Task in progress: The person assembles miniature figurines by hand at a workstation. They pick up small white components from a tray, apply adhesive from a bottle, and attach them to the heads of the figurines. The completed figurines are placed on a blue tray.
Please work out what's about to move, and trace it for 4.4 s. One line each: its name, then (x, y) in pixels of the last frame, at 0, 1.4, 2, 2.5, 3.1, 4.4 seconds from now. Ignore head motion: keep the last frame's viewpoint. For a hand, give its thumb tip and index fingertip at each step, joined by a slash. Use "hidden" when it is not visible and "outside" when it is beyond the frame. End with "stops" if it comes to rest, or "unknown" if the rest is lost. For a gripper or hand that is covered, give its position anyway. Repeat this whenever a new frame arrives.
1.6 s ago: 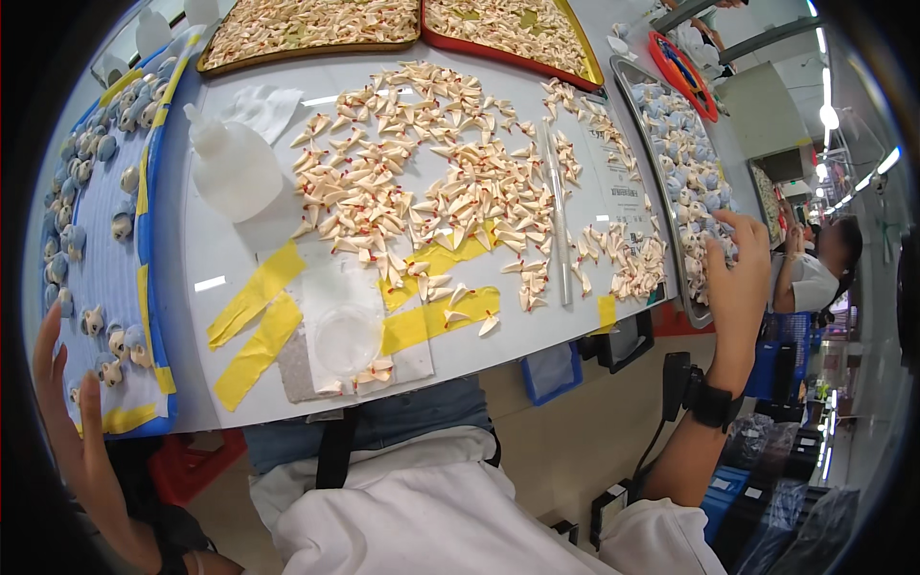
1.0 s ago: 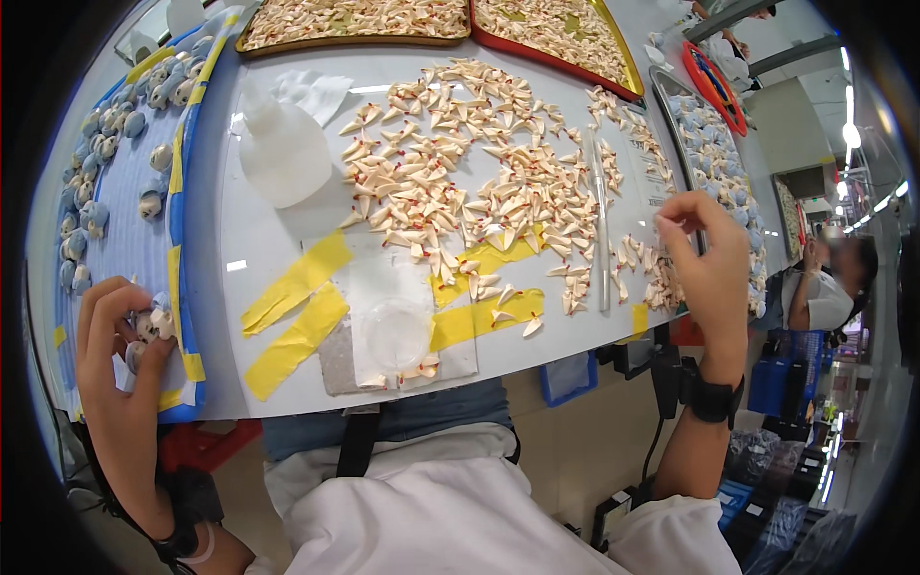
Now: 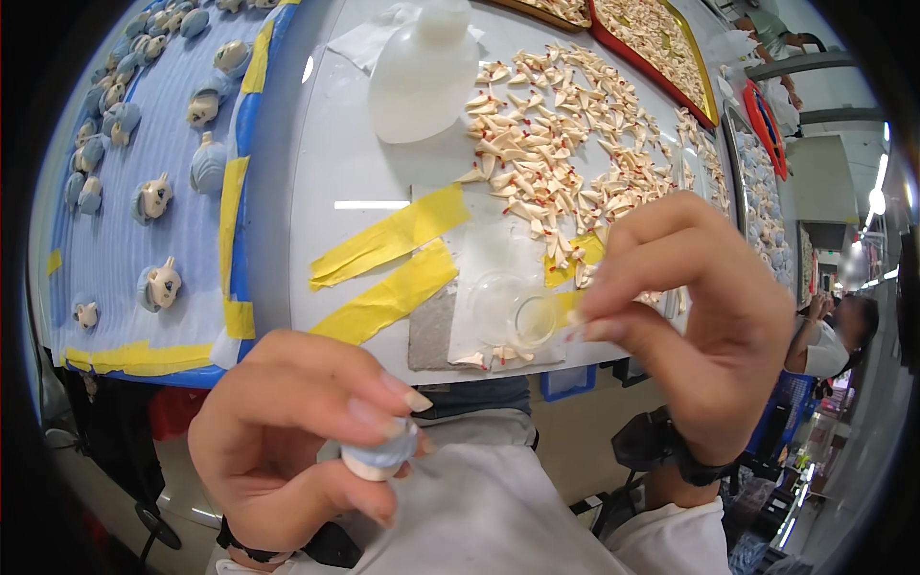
blue-haired figurine head: (378, 447) (508, 462) (416, 427) (391, 420) (378, 427) (389, 445)
small pointed ear piece: (572, 331) (525, 477) (438, 447) (408, 447) (394, 454) (405, 463)
small pointed ear piece: hidden hidden (646, 274) (656, 279) (693, 343) (710, 326)
left hand: (427, 519)/(357, 436) (523, 476)/(514, 432) (469, 464)/(419, 395) (443, 472)/(378, 380) (441, 477)/(373, 394) (453, 530)/(378, 413)
right hand: (605, 319)/(619, 291) (530, 431)/(560, 460) (667, 278)/(668, 262) (673, 282)/(674, 265) (707, 348)/(702, 323) (703, 351)/(719, 314)

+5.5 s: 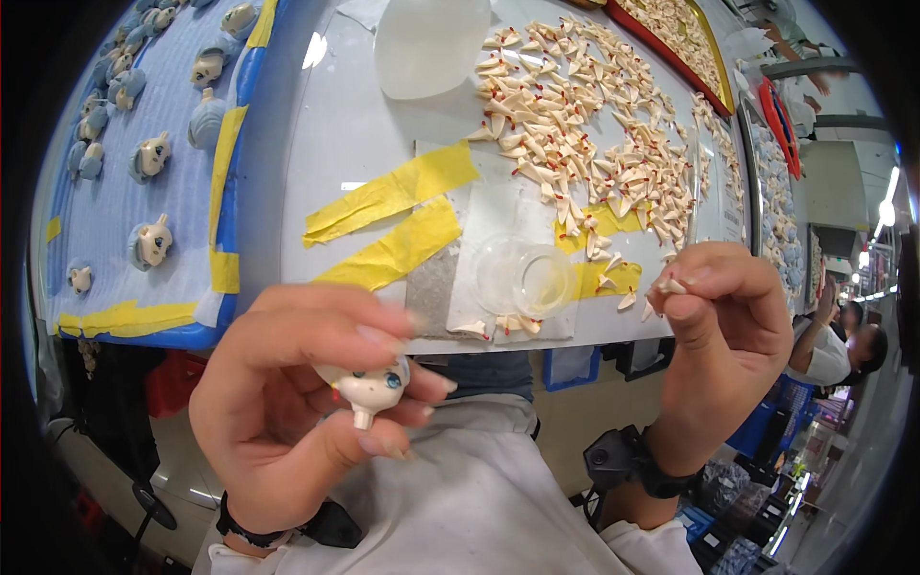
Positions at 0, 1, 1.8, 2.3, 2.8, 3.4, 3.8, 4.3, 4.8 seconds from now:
blue-haired figurine head: (369, 385) (450, 425) (571, 476) (780, 288) hidden hidden hidden hidden hidden
blue-haired figurine head: (149, 243) (149, 243) (149, 243) (149, 243) (149, 243) (166, 225) (121, 213) (435, 461) (393, 466)
small pointed ear piece: (326, 374) (402, 418) hidden hidden hidden hidden hidden hidden hidden
small pointed ear piece: (671, 286) (522, 442) (587, 466) hidden hidden hidden hidden hidden hidden
small pointed ear piece: hidden hidden hidden hidden hidden (699, 252) (766, 281) hidden hidden
left hand: (440, 471)/(367, 336) (505, 512)/(427, 354) (569, 514)/(579, 452) (99, 284)/(94, 225) (85, 282)/(83, 252) (147, 270)/(150, 239) (110, 247)/(115, 217) (303, 496)/(236, 343) (410, 525)/(422, 428)
right hand: (670, 297)/(698, 280) (538, 422)/(588, 420) (554, 546)/(618, 411) (775, 287)/(784, 271) (775, 281)/(783, 281) (713, 260)/(721, 254) (768, 288)/(785, 285) (749, 301)/(743, 292) (716, 351)/(723, 345)

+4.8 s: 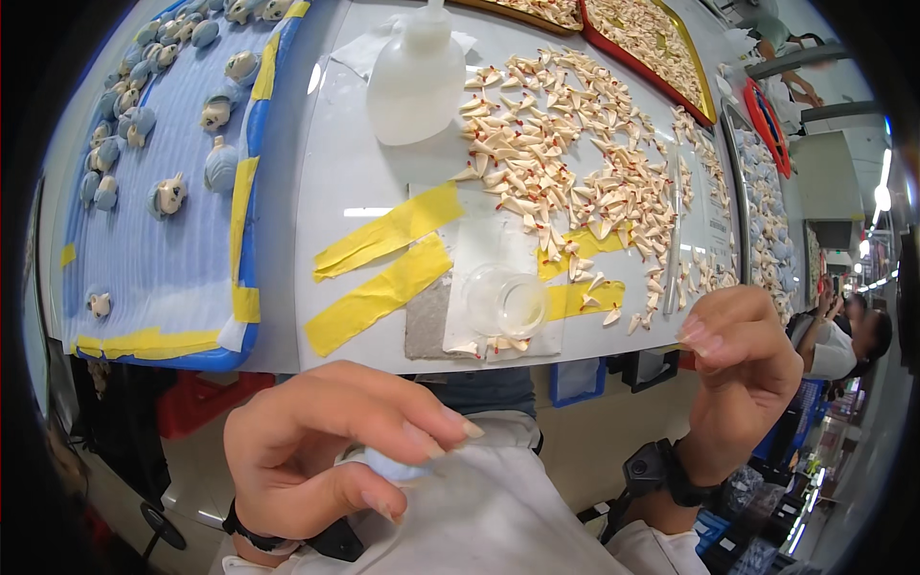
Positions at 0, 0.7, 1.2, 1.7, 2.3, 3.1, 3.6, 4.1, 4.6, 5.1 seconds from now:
blue-haired figurine head: (394, 463) (389, 439) (406, 433) (458, 466) (435, 430) (433, 420) (432, 398) (420, 411) (426, 415) (407, 411)
small pointed ear piece: hidden (545, 307) (535, 317) (485, 481) (457, 451) (394, 421) (390, 410) (387, 399) (393, 410) (372, 402)
small pointed ear piece: hidden hidden hidden hidden hidden hidden (604, 220) (652, 215) (655, 259) (555, 293)
left hand: (410, 517)/(419, 432) (426, 504)/(396, 422) (440, 496)/(410, 400) (489, 513)/(449, 430) (486, 519)/(424, 394) (501, 503)/(416, 360) (470, 512)/(426, 433) (474, 471)/(431, 374) (463, 464)/(431, 382) (459, 469)/(407, 370)
right hand: (693, 356)/(699, 349) (590, 300)/(593, 281) (569, 321)/(575, 298) (494, 457)/(519, 462) (622, 343)/(653, 323) (649, 253)/(643, 225) (631, 232)/(636, 224) (672, 228)/(675, 216) (666, 267)/(670, 240) (575, 299)/(591, 286)

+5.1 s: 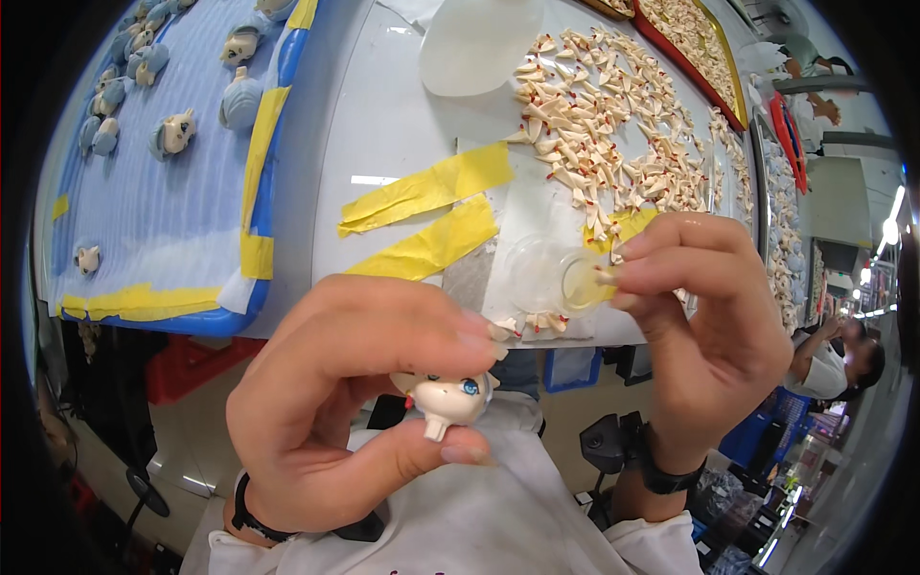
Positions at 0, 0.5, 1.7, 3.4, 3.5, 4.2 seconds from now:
blue-haired figurine head: (448, 395) (461, 402) (372, 422) hidden hidden hidden
small pointed ear piece: (607, 275) (608, 285) (416, 450) hidden hidden hidden
white wiping cloth: (411, 9) (411, 9) (411, 9) (560, 506) (552, 507) (592, 495)
left hand: (498, 463)/(451, 348) (524, 479)/(454, 338) (412, 532)/(360, 387) (559, 571)/(561, 504) (555, 573)/(551, 504) outside/(588, 506)
right hand: (624, 283)/(648, 271) (617, 297)/(645, 288) (683, 89)/(684, 71) (602, 555)/outside (586, 556)/(602, 574) (642, 549)/(660, 569)

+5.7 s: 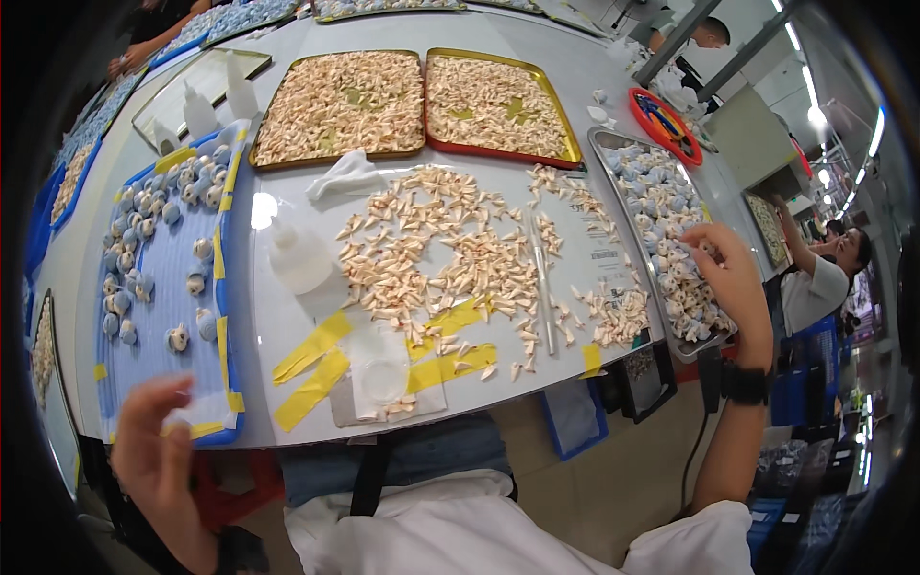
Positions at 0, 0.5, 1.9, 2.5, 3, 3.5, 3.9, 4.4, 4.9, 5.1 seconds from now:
blue-haired figurine head: (177, 338) hidden (311, 454) (286, 453) (309, 442) (357, 474) (370, 458) (315, 446) stops
small pointed ear piece: hidden hidden (552, 328) (402, 380) (403, 382) (399, 503) (385, 474) (333, 468) stops
small pointed ear piece: hidden hidden hidden hidden hidden hidden hidden (479, 294) (485, 290) (506, 310)
left hand: (190, 440)/(179, 391) (189, 376)/(193, 322) (321, 492)/(311, 450) (296, 485)/(316, 445) (331, 480)/(319, 430) (385, 503)/(361, 459) (403, 493)/(365, 457) (358, 487)/(308, 436) stops
right hand: (697, 259)/(690, 243) (698, 256)/(699, 232) (554, 336)/(553, 314) (428, 370)/(413, 351) (420, 385)/(409, 365) (397, 501)/(407, 482) (402, 465)/(384, 466) (499, 295)/(489, 278) (509, 291)/(506, 284) (523, 316)/(518, 303)

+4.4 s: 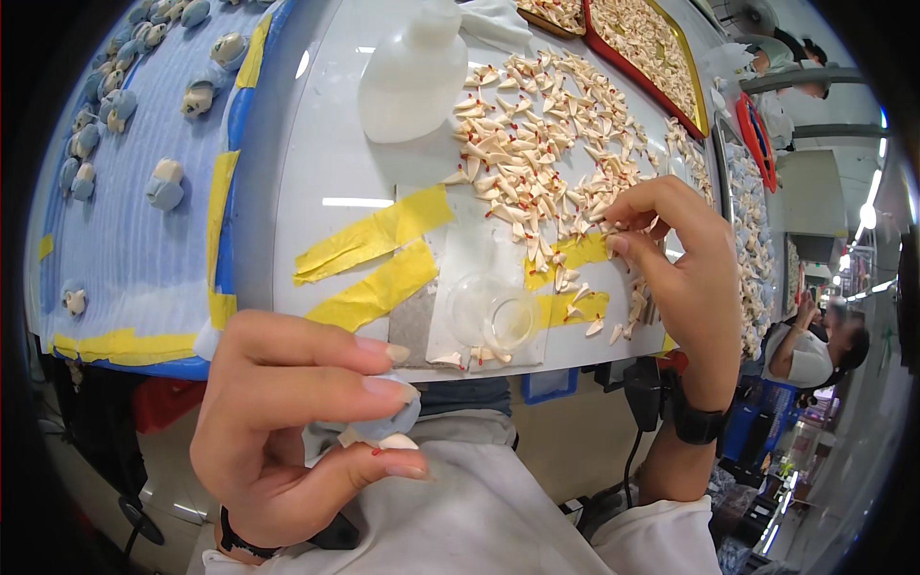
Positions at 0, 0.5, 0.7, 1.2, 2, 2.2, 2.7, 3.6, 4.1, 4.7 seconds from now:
blue-haired figurine head: (382, 418) (393, 422) (387, 420) (395, 438) (411, 438) (425, 459) (460, 476) (339, 417) (272, 400) (450, 484)
small pointed ear piece: (397, 444) (402, 445) (395, 443) (402, 453) (370, 423) (386, 458) (421, 477) hidden hidden hidden
small pointed ear piece: (609, 230) (631, 231) (663, 270) (583, 312) (520, 435) (461, 472) (501, 483) (377, 432) (293, 401) (472, 470)
white wiping cloth: (494, 22) (494, 22) (494, 22) (494, 22) (494, 22) (494, 22) (494, 22) (494, 22) (488, 26) (753, 441)
left hand: (424, 469)/(363, 392) (422, 465)/(376, 399) (421, 469)/(370, 396) (438, 500)/(382, 401) (450, 516)/(401, 393) (470, 518)/(412, 403) (484, 547)/(440, 424) (381, 487)/(320, 374) (281, 438)/(258, 343) (462, 572)/(394, 404)
right hand: (632, 241)/(632, 218) (654, 245)/(659, 237) (672, 283)/(682, 269) (594, 324)/(618, 310) (521, 425)/(550, 425) (471, 456)/(495, 469) (514, 451)/(539, 478) (673, 169)/(677, 147) (525, 31)/(523, 26) (708, 455)/(739, 440)

